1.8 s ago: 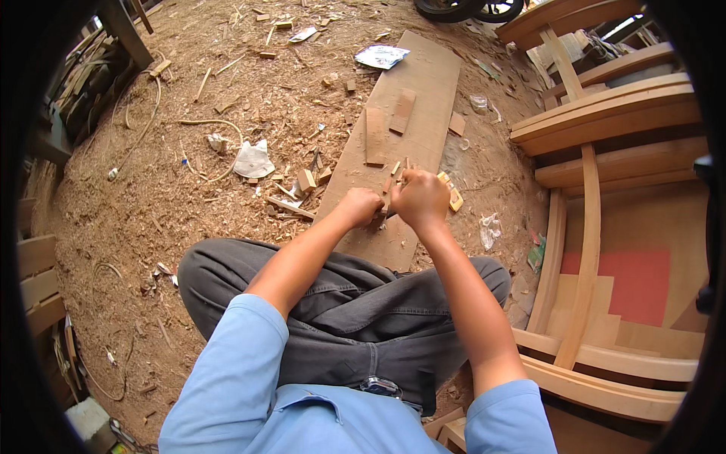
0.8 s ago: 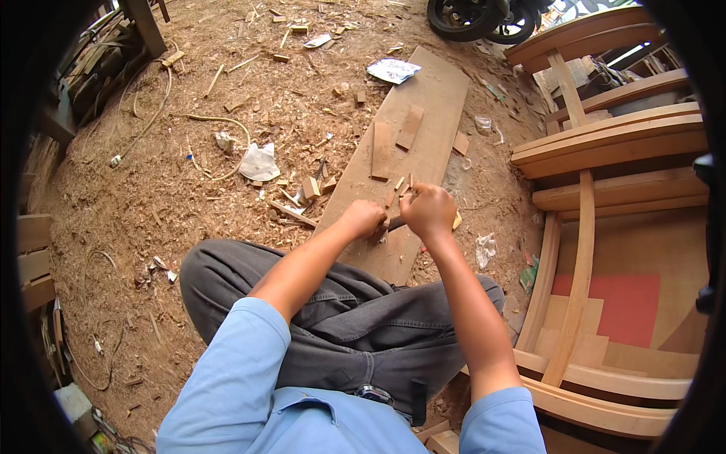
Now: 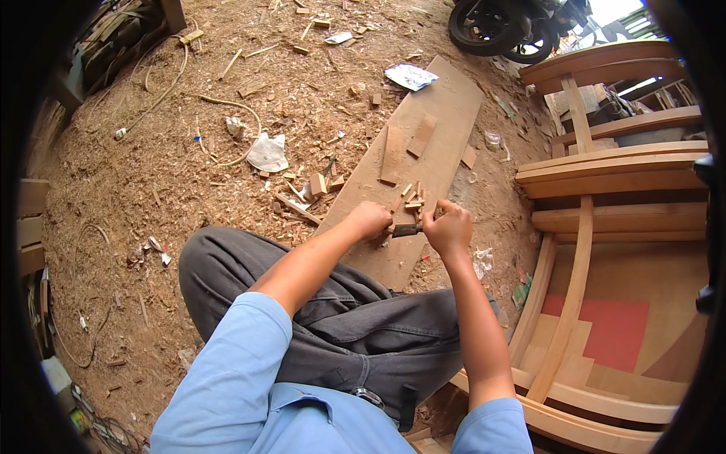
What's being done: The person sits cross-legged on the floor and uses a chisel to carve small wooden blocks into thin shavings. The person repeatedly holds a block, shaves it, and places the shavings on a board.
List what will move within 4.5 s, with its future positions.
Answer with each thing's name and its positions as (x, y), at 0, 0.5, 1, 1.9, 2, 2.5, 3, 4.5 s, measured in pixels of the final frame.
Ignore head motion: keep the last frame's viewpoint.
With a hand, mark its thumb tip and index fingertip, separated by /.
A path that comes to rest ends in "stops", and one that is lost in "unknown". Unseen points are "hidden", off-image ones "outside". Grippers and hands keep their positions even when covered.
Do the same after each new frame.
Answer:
dark steel chisel: (410, 229) (415, 227) (409, 229) (409, 230) (414, 228) (408, 227) (402, 228) (387, 228)
small reddish-brown wooden block: (385, 236) (385, 230) (385, 236) (387, 235) (388, 233) (386, 234) (377, 237) (369, 237)
left hand: (379, 232)/(380, 227) (371, 231)/(373, 225) (374, 229)/(374, 229) (375, 230)/(375, 229) (374, 229)/(375, 229) (375, 228)/(374, 228) (373, 229)/(372, 227) (366, 227)/(364, 226)
right hand: (430, 212)/(434, 208) (436, 206)/(442, 209) (430, 209)/(435, 212) (434, 210)/(440, 218) (436, 207)/(442, 214) (428, 206)/(434, 213) (417, 201)/(419, 199) (400, 212)/(401, 209)

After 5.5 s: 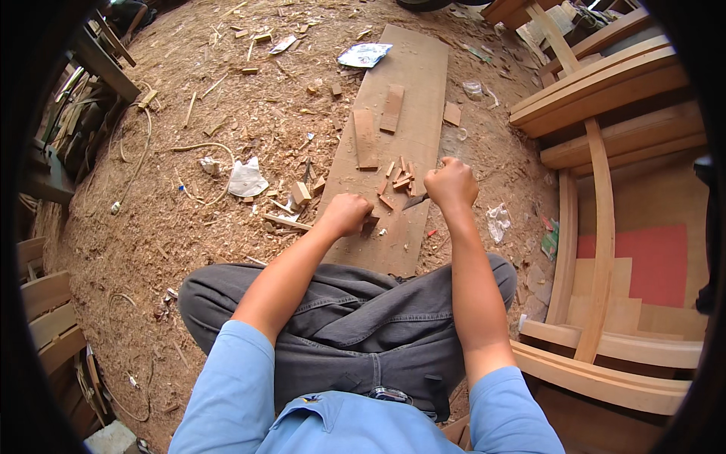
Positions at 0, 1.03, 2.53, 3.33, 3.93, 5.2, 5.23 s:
dark steel chisel: (419, 200) (392, 205) (373, 216) (372, 216) (384, 208) (389, 214) (391, 213)
right hand: (437, 175)/(444, 165) (407, 175)/(413, 169) (379, 185)/(381, 183) (377, 179)/(383, 174) (391, 177)/(396, 173) (399, 191)/(407, 192) (401, 190)/(410, 192)

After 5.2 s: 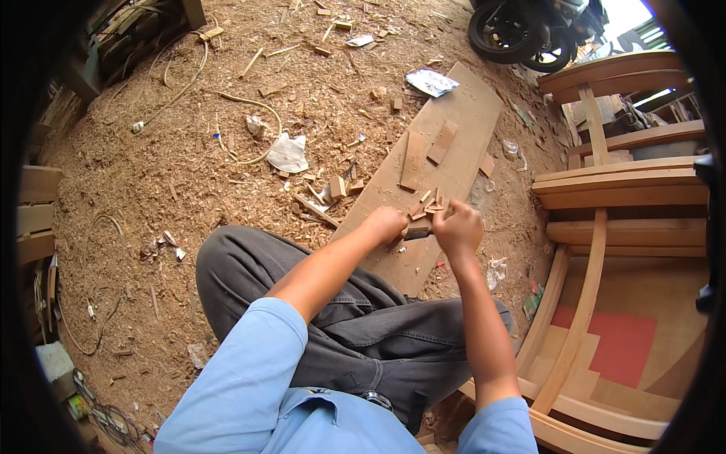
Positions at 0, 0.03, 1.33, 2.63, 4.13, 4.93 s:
dark steel chisel: (421, 233) (422, 232) (418, 226) (421, 229) (430, 266) (428, 232)
small reddish-brown wooden block: (400, 236) (401, 236) (398, 236) (398, 232) (386, 229) (388, 228)
right hand: (437, 216)/(443, 219) (439, 215)/(445, 220) (435, 201)/(441, 205) (444, 206)/(449, 206) (438, 237)/(444, 230) (447, 218)/(454, 212)

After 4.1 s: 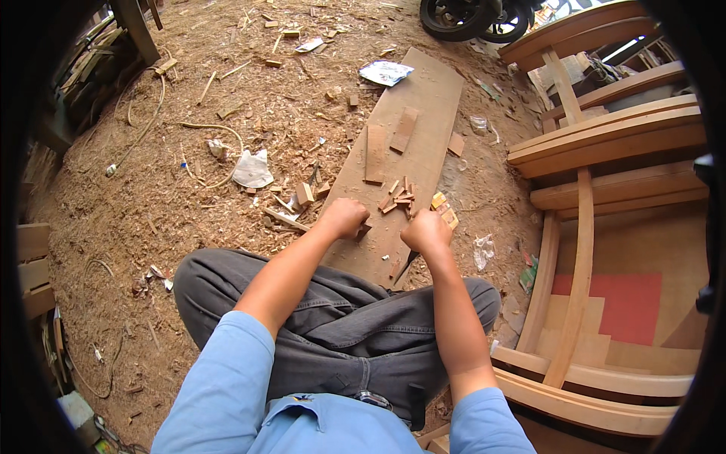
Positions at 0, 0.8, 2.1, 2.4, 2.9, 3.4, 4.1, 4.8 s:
dark steel chisel: (410, 260) (401, 226) (388, 224) (385, 227) hidden hidden hidden hidden
right hand: (412, 229)/(419, 221) (418, 208)/(425, 201) (400, 201)/(408, 197) (397, 201)/(402, 196) (382, 202)/(391, 202) (380, 203)/(385, 199) stops

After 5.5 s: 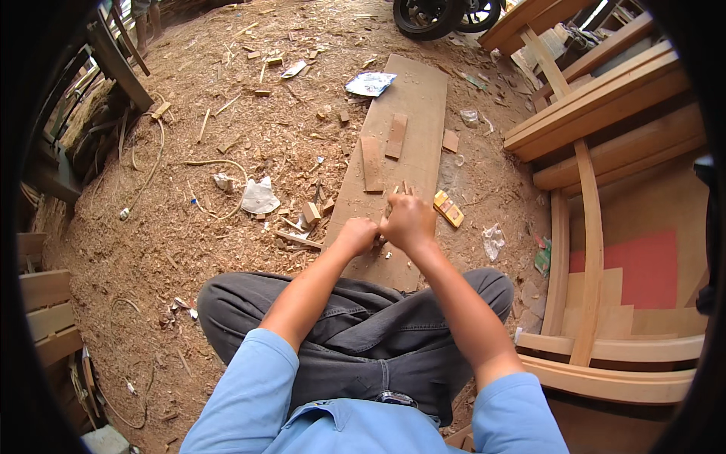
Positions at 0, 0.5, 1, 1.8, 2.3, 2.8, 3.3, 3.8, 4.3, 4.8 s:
dark steel chisel: (382, 236) (380, 240) (399, 232) (377, 234) (388, 222) (400, 209) (383, 231) (381, 229) (374, 234) (401, 209)
small reddish-brown wooden block: (375, 243) (378, 243) (378, 244) (375, 241) (377, 242) (390, 216) (370, 241) (371, 240) (370, 241) (390, 217)
left hand: (376, 242)/(371, 236) (376, 242)/(374, 237) (377, 243)/(376, 238) (373, 243)/(370, 233) (372, 239)/(370, 235) (380, 221)/(379, 219) (364, 238)/(363, 234) (367, 238)/(365, 233) (365, 236)/(365, 234) (385, 218)/(383, 217)
right hand: (393, 210)/(394, 204) (395, 214)/(397, 206) (413, 208)/(418, 201) (387, 211)/(386, 202) (388, 213)/(387, 205) (408, 182)/(409, 170) (391, 206)/(393, 198) (385, 205)/(387, 196) (380, 208)/(380, 198) (407, 178)/(408, 166)

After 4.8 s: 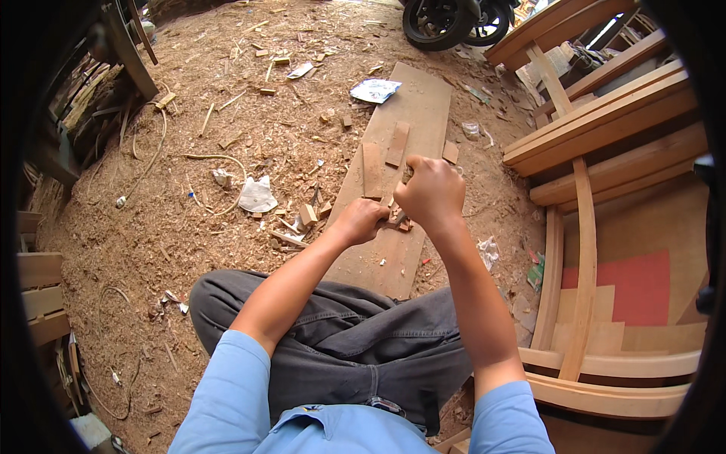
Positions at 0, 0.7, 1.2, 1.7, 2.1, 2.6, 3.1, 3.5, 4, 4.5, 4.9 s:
dark steel chisel: (399, 217) (384, 248) (419, 221) (428, 211) (437, 209) (422, 212) (392, 228) (380, 233) (378, 233) (376, 233) (372, 236)
small reddish-brown wooden block: (387, 224) (367, 246) (363, 235) (362, 236) (362, 236) (361, 235) (369, 236) (367, 240) stops
left hand: (381, 225)/(379, 224) (362, 244)/(363, 239) (364, 244)/(364, 226) (379, 215)/(374, 209) (371, 205)/(371, 202) (354, 238)/(353, 226) (361, 238)/(361, 231) (362, 238)/(362, 233) stops
right hand: (407, 186)/(408, 174) (393, 221)/(398, 209) (438, 199)/(448, 194) (450, 196)/(455, 194) (458, 193)/(463, 195) (443, 192)/(448, 193) (405, 202)/(413, 198) (388, 204)/(396, 202) (380, 213)/(382, 202) stops

